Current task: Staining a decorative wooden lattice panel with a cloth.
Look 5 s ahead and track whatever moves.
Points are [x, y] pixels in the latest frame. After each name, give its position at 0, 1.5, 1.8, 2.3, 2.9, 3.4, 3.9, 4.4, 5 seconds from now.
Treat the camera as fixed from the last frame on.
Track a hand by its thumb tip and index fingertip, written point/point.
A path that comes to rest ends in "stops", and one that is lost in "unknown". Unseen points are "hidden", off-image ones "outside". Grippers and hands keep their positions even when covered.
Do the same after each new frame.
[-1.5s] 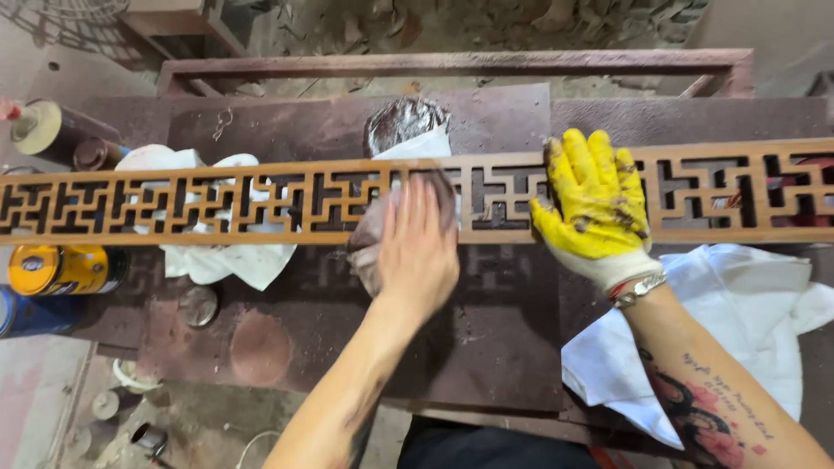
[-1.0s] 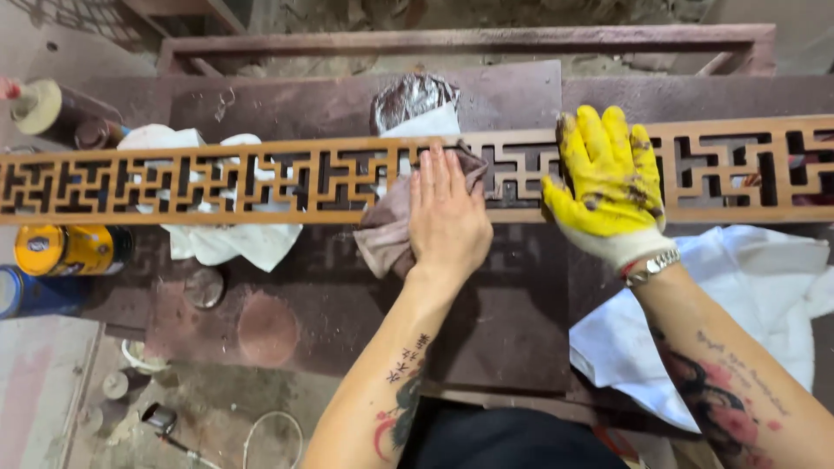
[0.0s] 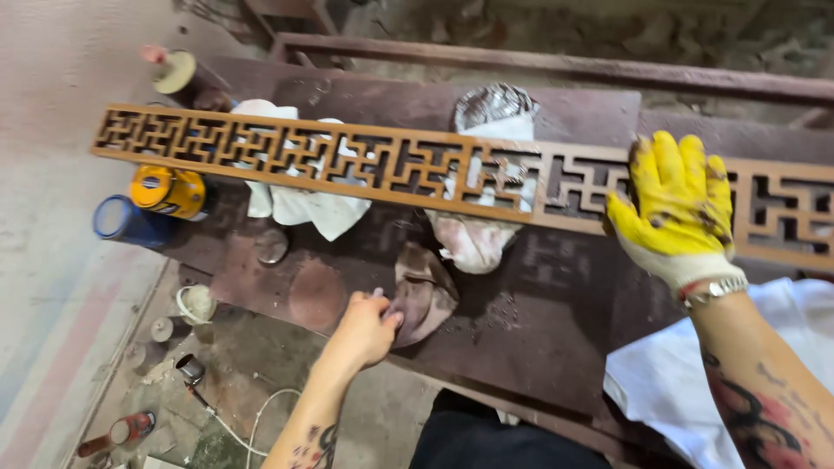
stained pinkish-brown cloth: [417, 294] [486, 191] [507, 173] [581, 171] [536, 146] [425, 190] [491, 209] [467, 175] [498, 171]
left hand: [396, 319]/[392, 318] [531, 160]/[541, 157] [532, 163]/[524, 167] [597, 169]/[586, 170] [559, 137]/[563, 124] [444, 192]/[442, 177] [513, 211]/[519, 204] [495, 196]/[511, 172] [519, 177]/[524, 150]
right hand: [613, 203]/[644, 143] [623, 201]/[642, 146] [628, 202]/[647, 147] [633, 198]/[652, 146] [640, 197]/[658, 144] [643, 197]/[664, 150] [644, 197]/[665, 147] stops

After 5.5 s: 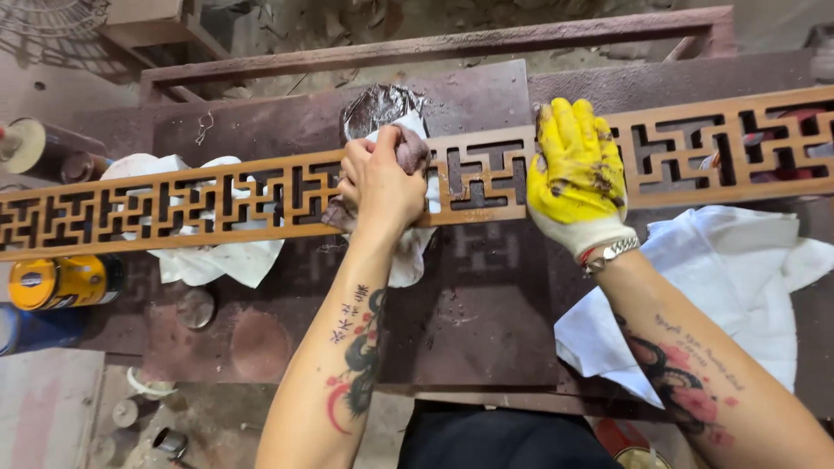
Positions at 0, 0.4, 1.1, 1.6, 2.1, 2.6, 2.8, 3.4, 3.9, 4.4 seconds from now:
stained pinkish-brown cloth: [391, 169] [389, 175] [290, 326] [361, 235] [378, 220] [377, 213] [376, 214] [376, 219] [374, 216] [376, 212]
left hand: [427, 165]/[403, 143] [419, 163]/[402, 141] [270, 299]/[280, 286] [352, 202]/[352, 194] [381, 206]/[384, 196] [375, 197]/[384, 193] [375, 201]/[384, 196] [372, 203]/[382, 199] [373, 199]/[378, 191] [373, 197]/[378, 193]

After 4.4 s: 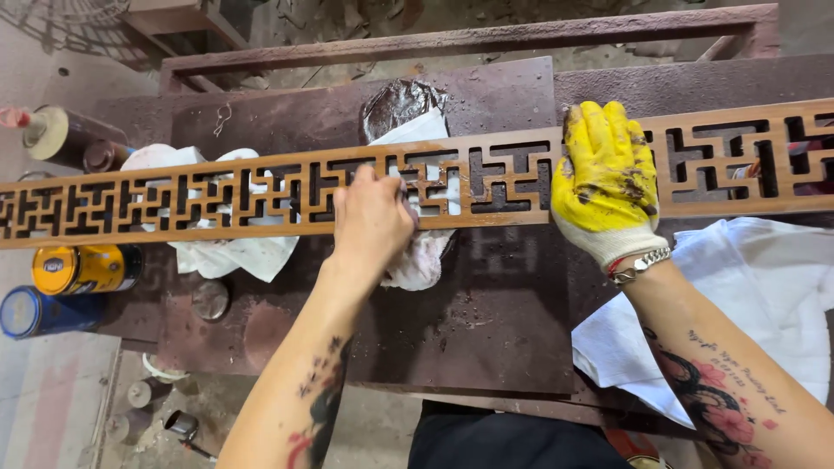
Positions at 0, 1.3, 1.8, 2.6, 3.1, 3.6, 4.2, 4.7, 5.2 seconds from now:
stained pinkish-brown cloth: [396, 208] [359, 242] [374, 245] [383, 218] [389, 210] [388, 225] [401, 216] [389, 196] [395, 217]
left hand: [394, 193]/[399, 189] [343, 254]/[332, 197] [375, 235]/[375, 206] [416, 214]/[400, 189] [416, 211]/[403, 186] [412, 237]/[400, 209] [444, 213]/[425, 187] [443, 185]/[424, 161] [435, 215]/[421, 189]

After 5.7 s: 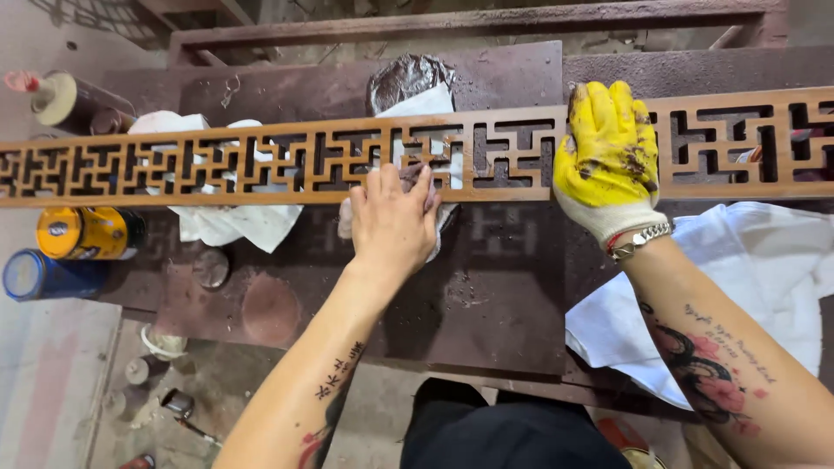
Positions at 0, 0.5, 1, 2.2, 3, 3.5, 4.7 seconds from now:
stained pinkish-brown cloth: [395, 193] [395, 173] [393, 183] [384, 169] [401, 199] [373, 164] [265, 100]
left hand: [436, 194]/[424, 167] [436, 170]/[418, 145] [436, 181]/[422, 156] [412, 172]/[387, 151] [435, 198]/[426, 183] [401, 169]/[392, 155] [253, 91]/[279, 40]
right hand: [566, 145]/[575, 89] [559, 149]/[567, 94] [561, 148]/[569, 92] [561, 149]/[568, 96] [562, 150]/[570, 95] [560, 149]/[569, 94] [562, 151]/[558, 95]

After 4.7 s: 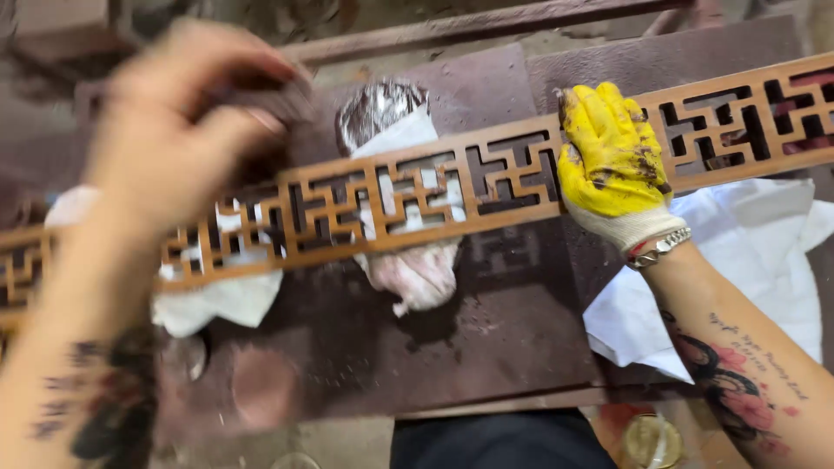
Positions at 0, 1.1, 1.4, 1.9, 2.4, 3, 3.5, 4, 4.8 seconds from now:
stained pinkish-brown cloth: [258, 130] [232, 167] [326, 185] [341, 182] [345, 191] [349, 192] [346, 193] [345, 197] [333, 168]
left hand: [242, 121]/[269, 58] [281, 117]/[297, 112] [395, 166]/[385, 150] [416, 169]/[394, 161] [417, 164]/[396, 161] [413, 161]/[409, 160] [403, 159]/[397, 161] [421, 163]/[397, 159] [417, 163]/[390, 164]

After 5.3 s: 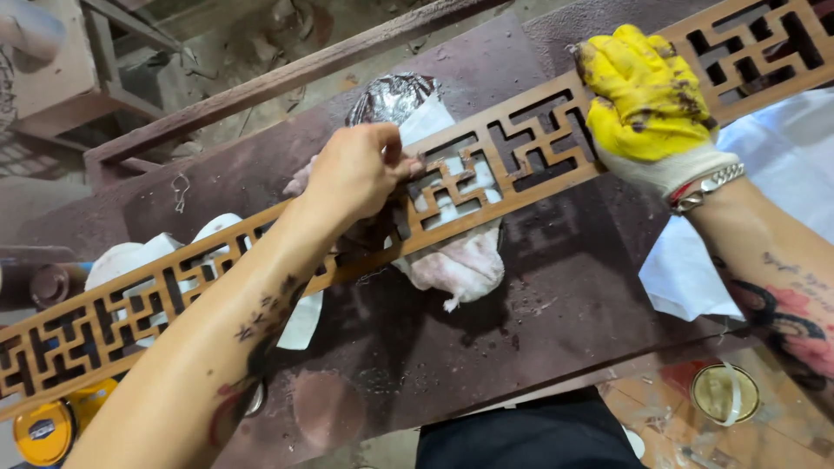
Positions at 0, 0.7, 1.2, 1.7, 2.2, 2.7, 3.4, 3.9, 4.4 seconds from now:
stained pinkish-brown cloth: [345, 208] [337, 191] [335, 204] [334, 205] [335, 193] [335, 196] [356, 210] [359, 216] [340, 193]
left hand: [423, 166]/[395, 171] [435, 168]/[412, 175] [432, 153]/[420, 174] [445, 170]/[422, 181] [441, 174]/[415, 183] [428, 180]/[410, 190] [430, 178]/[419, 189] [434, 174]/[403, 189] [443, 170]/[412, 184]

